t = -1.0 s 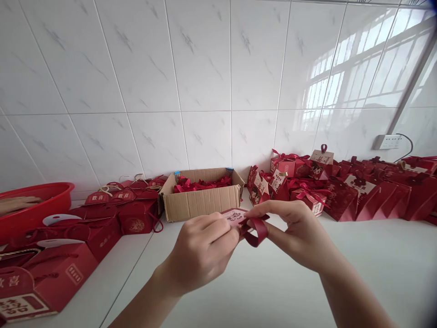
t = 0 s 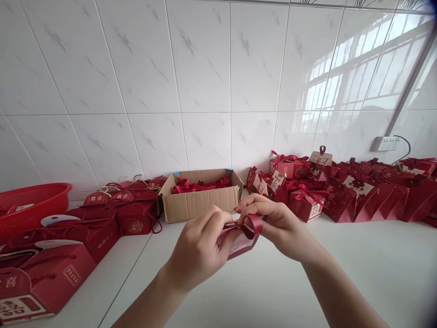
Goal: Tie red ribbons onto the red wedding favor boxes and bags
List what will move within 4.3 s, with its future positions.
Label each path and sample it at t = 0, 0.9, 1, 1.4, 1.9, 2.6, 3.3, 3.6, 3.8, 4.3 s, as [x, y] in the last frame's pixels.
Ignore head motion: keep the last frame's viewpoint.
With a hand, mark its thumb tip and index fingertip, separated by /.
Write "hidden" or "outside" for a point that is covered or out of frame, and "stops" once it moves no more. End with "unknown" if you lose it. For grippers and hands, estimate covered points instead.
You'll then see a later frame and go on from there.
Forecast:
red favor box with pink bridal card: [239, 239] [238, 244] [240, 235] [229, 230] [225, 233] [232, 237] [233, 247] [237, 265] [242, 268] [241, 259]
red satin ribbon: [252, 226] [245, 220] [250, 225] [255, 238] [258, 244] [248, 228] [243, 215] [238, 220] [236, 220] [243, 224]
left hand: [237, 226]/[235, 227] [233, 222]/[232, 228] [233, 221]/[234, 228] [239, 230]/[244, 219] [240, 233]/[242, 228] [232, 220]/[230, 229] [235, 219]/[229, 225] [242, 232]/[243, 229] [245, 234]/[246, 231] [243, 232]/[242, 233]
right hand: [248, 219]/[240, 229] [252, 234]/[238, 221] [250, 235]/[239, 223] [246, 240]/[238, 237] [244, 246]/[241, 244] [241, 231]/[238, 227] [238, 227]/[236, 218] [236, 226]/[235, 224] [235, 228]/[235, 226] [240, 220]/[239, 223]

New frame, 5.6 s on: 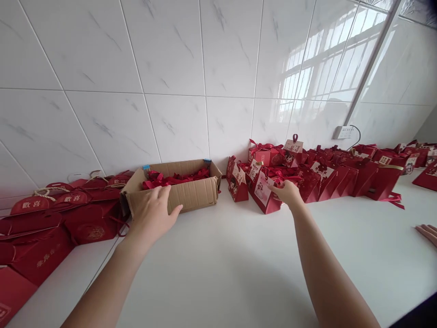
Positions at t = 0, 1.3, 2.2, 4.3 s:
red favor box with pink bridal card: [266, 191] [294, 187] stops
cardboard box of red ribbons: [173, 189] [173, 194] [176, 193] [172, 201]
left hand: [179, 202]/[169, 184] [168, 224]/[163, 229] [150, 192]/[151, 191] [127, 208]/[140, 207]
right hand: [271, 182]/[274, 185] [208, 234]/[202, 224] [205, 240]/[199, 228] [191, 245]/[191, 237]

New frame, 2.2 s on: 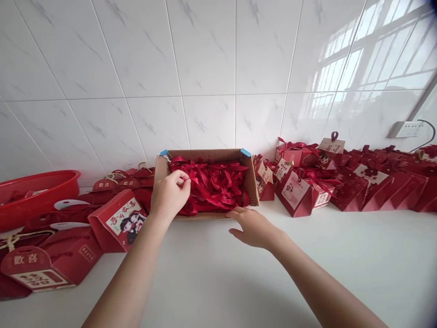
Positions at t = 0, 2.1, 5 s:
cardboard box of red ribbons: [207, 184] [200, 191] [213, 182]
left hand: [188, 181]/[188, 180] [176, 191]/[184, 191] unknown
right hand: [232, 230]/[227, 218] [218, 233]/[218, 226] [231, 214]/[226, 206]

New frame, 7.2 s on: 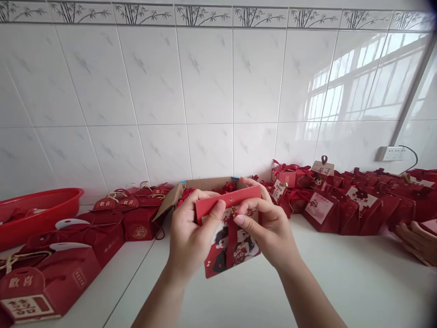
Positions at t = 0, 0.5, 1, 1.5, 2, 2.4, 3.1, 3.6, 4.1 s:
red favor box with cartoon couple: [229, 231] [227, 228] [243, 222] [250, 218] [242, 244] [236, 244] [234, 245] [241, 243] [234, 233]
red satin ribbon: [231, 241] [239, 226] [247, 234] [219, 209] [203, 211] [218, 247] [221, 238] [227, 245] [230, 251]
left hand: [222, 203]/[221, 207] [227, 213]/[229, 216] [245, 223]/[227, 196] [227, 209]/[216, 205] [199, 200]/[170, 197] [212, 230]/[228, 222] [233, 230]/[240, 222] [238, 239]/[246, 230] [237, 274]/[242, 240]
right hand: [234, 217]/[237, 220] [239, 212]/[244, 210] [243, 200]/[258, 201] [250, 197]/[264, 198] [238, 233]/[252, 224] [242, 244]/[256, 237] [243, 243]/[254, 237] [246, 241]/[256, 236] [249, 239]/[261, 245]

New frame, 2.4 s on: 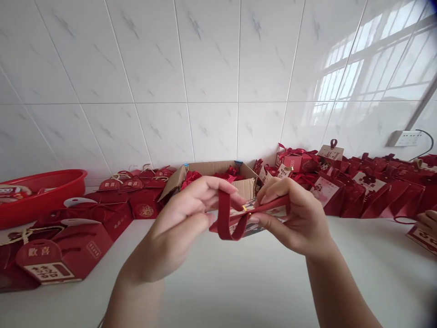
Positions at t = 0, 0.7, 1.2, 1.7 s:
red favor box with cartoon couple: [251, 217] [251, 217] [258, 215] [252, 204]
red satin ribbon: [227, 221] [230, 213] [236, 220] [240, 226]
left hand: [221, 205]/[238, 197] [243, 206]/[251, 197] [248, 214]/[257, 206] [247, 247]/[254, 215]
right hand: [251, 220]/[267, 212] [252, 219]/[266, 212] [255, 217]/[268, 211] [259, 215]/[275, 219]

